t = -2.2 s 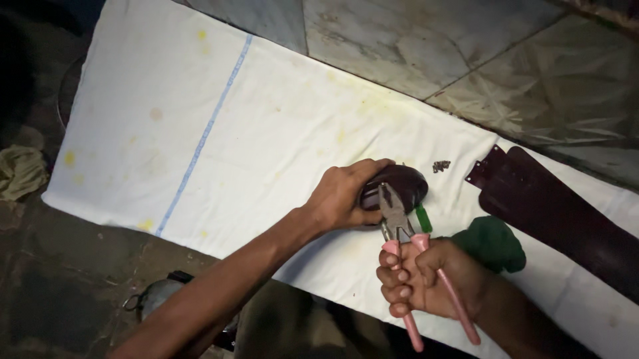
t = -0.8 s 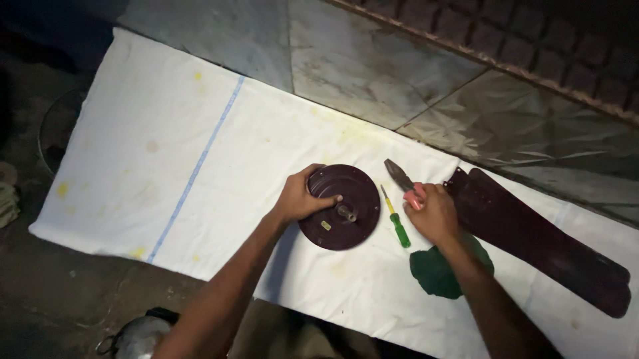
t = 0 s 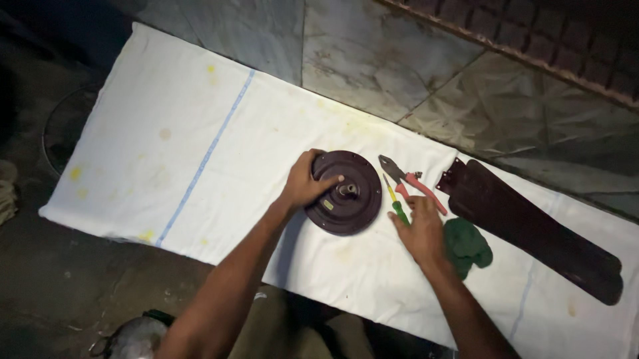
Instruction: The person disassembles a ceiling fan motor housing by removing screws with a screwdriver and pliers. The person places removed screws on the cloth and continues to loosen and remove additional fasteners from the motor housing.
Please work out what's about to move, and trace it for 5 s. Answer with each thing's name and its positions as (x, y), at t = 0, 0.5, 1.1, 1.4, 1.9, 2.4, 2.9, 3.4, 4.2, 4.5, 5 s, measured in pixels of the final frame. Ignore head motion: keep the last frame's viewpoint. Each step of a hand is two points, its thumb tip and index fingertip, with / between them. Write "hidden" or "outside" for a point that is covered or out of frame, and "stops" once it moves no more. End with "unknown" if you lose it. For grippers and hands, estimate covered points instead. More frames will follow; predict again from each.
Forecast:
green and yellow screwdriver: (395, 202) (408, 210) (403, 213) (395, 208) (392, 174) (385, 163) (383, 164) (379, 162) (381, 161) (375, 159) (371, 157)
left hand: (342, 179)/(323, 154) (340, 177)/(319, 153) (324, 183)/(290, 172) (352, 175)/(318, 157) (363, 183)/(334, 150) (379, 183)/(345, 160) (384, 185)/(345, 166) (383, 183)/(346, 167) (380, 179)/(348, 166) (381, 176)/(352, 165) (381, 177)/(353, 164)
right hand: (391, 214)/(408, 201) (415, 222)/(419, 211) (406, 219)/(410, 211) (399, 215)/(404, 204) (404, 172)/(406, 170) (401, 175)/(403, 168) (400, 176)/(403, 169) (396, 172)/(400, 168) (401, 168)/(394, 166) stops

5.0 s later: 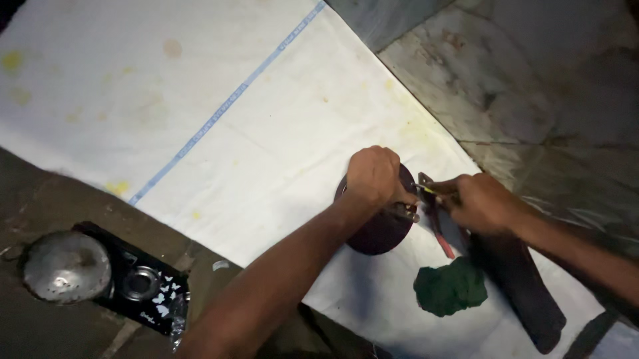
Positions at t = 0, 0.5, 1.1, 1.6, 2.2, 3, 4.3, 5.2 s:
green and yellow screwdriver: (434, 193) (434, 190) (432, 185) (434, 189) (434, 188) (434, 191) (439, 226) (427, 186)
left hand: (414, 202)/(383, 174) (413, 201)/(387, 172) (415, 201)/(383, 171) (416, 203)/(380, 167) (416, 204)/(381, 171) (419, 207)/(381, 168) (359, 187)/(317, 174) (398, 192)/(351, 167)
right hand: (444, 202)/(429, 191) (441, 203)/(426, 187) (441, 196)/(449, 176) (445, 198)/(448, 194) (445, 199)/(449, 193) (431, 184)/(452, 183) (438, 231)/(442, 220) (425, 192)/(429, 182)

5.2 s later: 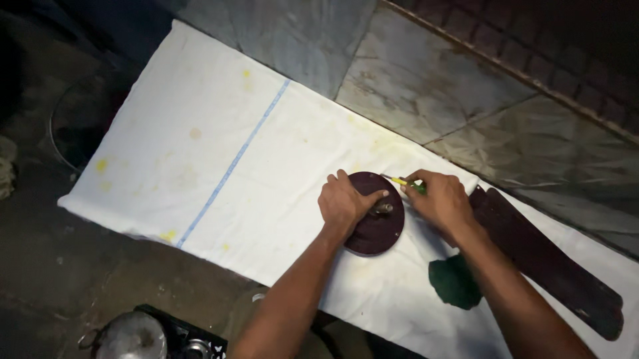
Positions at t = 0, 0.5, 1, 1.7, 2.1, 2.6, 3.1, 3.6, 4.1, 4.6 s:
round maroon fan motor housing: (368, 213) (371, 215) (373, 216) (376, 214) (378, 216) (378, 212) (377, 210) (382, 215) stops
green and yellow screwdriver: (407, 183) (398, 181) (399, 182) (405, 177) (403, 171) (403, 172) (402, 168) (403, 170) (406, 179) (405, 179)
left hand: (387, 195)/(344, 183) (370, 173)/(348, 183) (367, 175)/(354, 187) (391, 203)/(355, 184) (391, 199)/(360, 182) (391, 196)/(363, 180) (391, 193)/(365, 176) (395, 199)/(365, 184) stops
right hand: (406, 188)/(410, 180) (399, 181)/(402, 179) (398, 181)/(401, 178) (406, 181)/(399, 174) (405, 176)/(398, 173) (409, 175)/(398, 171) (419, 171)/(397, 166) (406, 175)/(416, 169) (412, 181)/(416, 179) (413, 184)/(408, 178)

